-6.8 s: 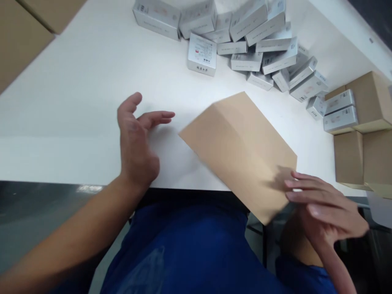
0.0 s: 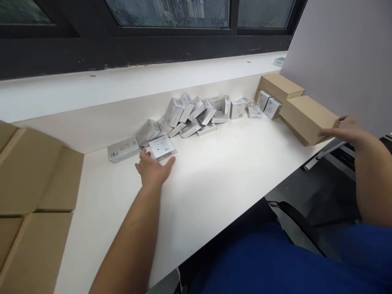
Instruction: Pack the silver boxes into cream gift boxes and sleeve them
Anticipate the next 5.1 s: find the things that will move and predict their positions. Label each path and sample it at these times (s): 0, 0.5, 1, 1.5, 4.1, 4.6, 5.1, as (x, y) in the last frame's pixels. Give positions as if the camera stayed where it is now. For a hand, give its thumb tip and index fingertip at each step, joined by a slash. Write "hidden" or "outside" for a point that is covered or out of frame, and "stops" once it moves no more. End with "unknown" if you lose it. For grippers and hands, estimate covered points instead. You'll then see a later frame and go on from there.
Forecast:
cream gift box: hidden (228, 166) (235, 169) (241, 177) (209, 220) (212, 216) (224, 199)
pair of silver boxes: (268, 105) (268, 105) (268, 105) (268, 105) (258, 95) (257, 95) (268, 78)
left hand: (173, 157)/(145, 149) (190, 160)/(174, 142) (224, 202)/(215, 150) (240, 212)/(248, 182) unknown

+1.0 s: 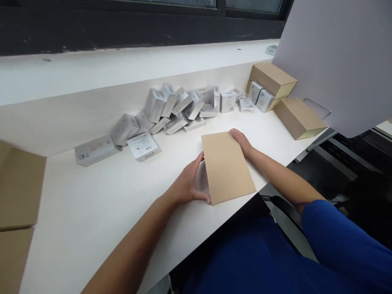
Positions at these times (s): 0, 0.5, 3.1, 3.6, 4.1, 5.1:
cream gift box: (227, 167) (234, 174) (201, 219) (205, 216) (217, 199) (228, 202)
pair of silver boxes: (261, 96) (261, 96) (250, 87) (249, 87) (260, 68) (216, 166)
left hand: (215, 204)/(204, 147) (233, 212)/(239, 182) unknown
right hand: (229, 128)/(232, 138) (227, 138)/(230, 140) (249, 87)/(256, 84) (246, 89)/(254, 85) (257, 76)/(261, 68) (220, 165)/(220, 140)

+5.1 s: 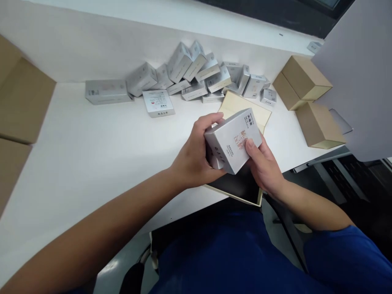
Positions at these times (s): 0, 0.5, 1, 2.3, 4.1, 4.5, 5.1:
cream gift box: (242, 176) (242, 176) (242, 176) (226, 161) (216, 168) (220, 162) (220, 162)
pair of silver boxes: (233, 140) (240, 154) (236, 149) (212, 164) (197, 161) stops
small silver box: (268, 97) (268, 97) (268, 97) (268, 97) (267, 93) (276, 87) (276, 81)
left hand: (238, 168)/(224, 116) (240, 170)/(235, 131) (229, 164)/(235, 131) (193, 181)/(208, 150) (214, 146)/(206, 143) unknown
right hand: (244, 137)/(243, 116) (232, 177)/(234, 125) (237, 162)/(244, 131) (211, 183)/(203, 140) (259, 99)/(273, 88) (270, 90)/(281, 81) (257, 96)/(270, 71)

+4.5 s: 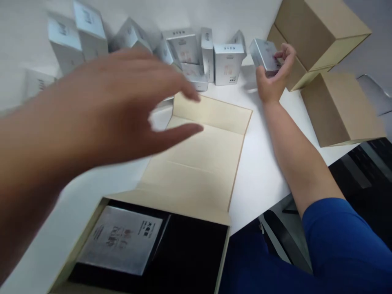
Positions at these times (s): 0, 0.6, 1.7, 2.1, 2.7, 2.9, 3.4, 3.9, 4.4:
cream gift box: (168, 220) (168, 220) (168, 220) (168, 220) (168, 220) (168, 220) (168, 220) (167, 212) (168, 214)
small silver box: (266, 57) (257, 48) hidden (92, 181) hidden hidden hidden (191, 243) (188, 260)
right hand: (258, 63)/(276, 41) (236, 81)/(250, 27) unknown

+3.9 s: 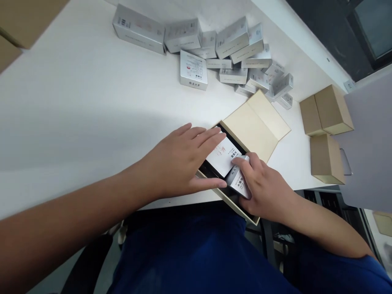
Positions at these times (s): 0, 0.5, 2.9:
cream gift box: (239, 151) (240, 153) (234, 138)
left hand: (225, 185)/(225, 139) (224, 182)/(225, 141) (200, 154)/(193, 96)
right hand: (245, 194)/(234, 164) (227, 193)/(233, 180) (254, 196)/(288, 138)

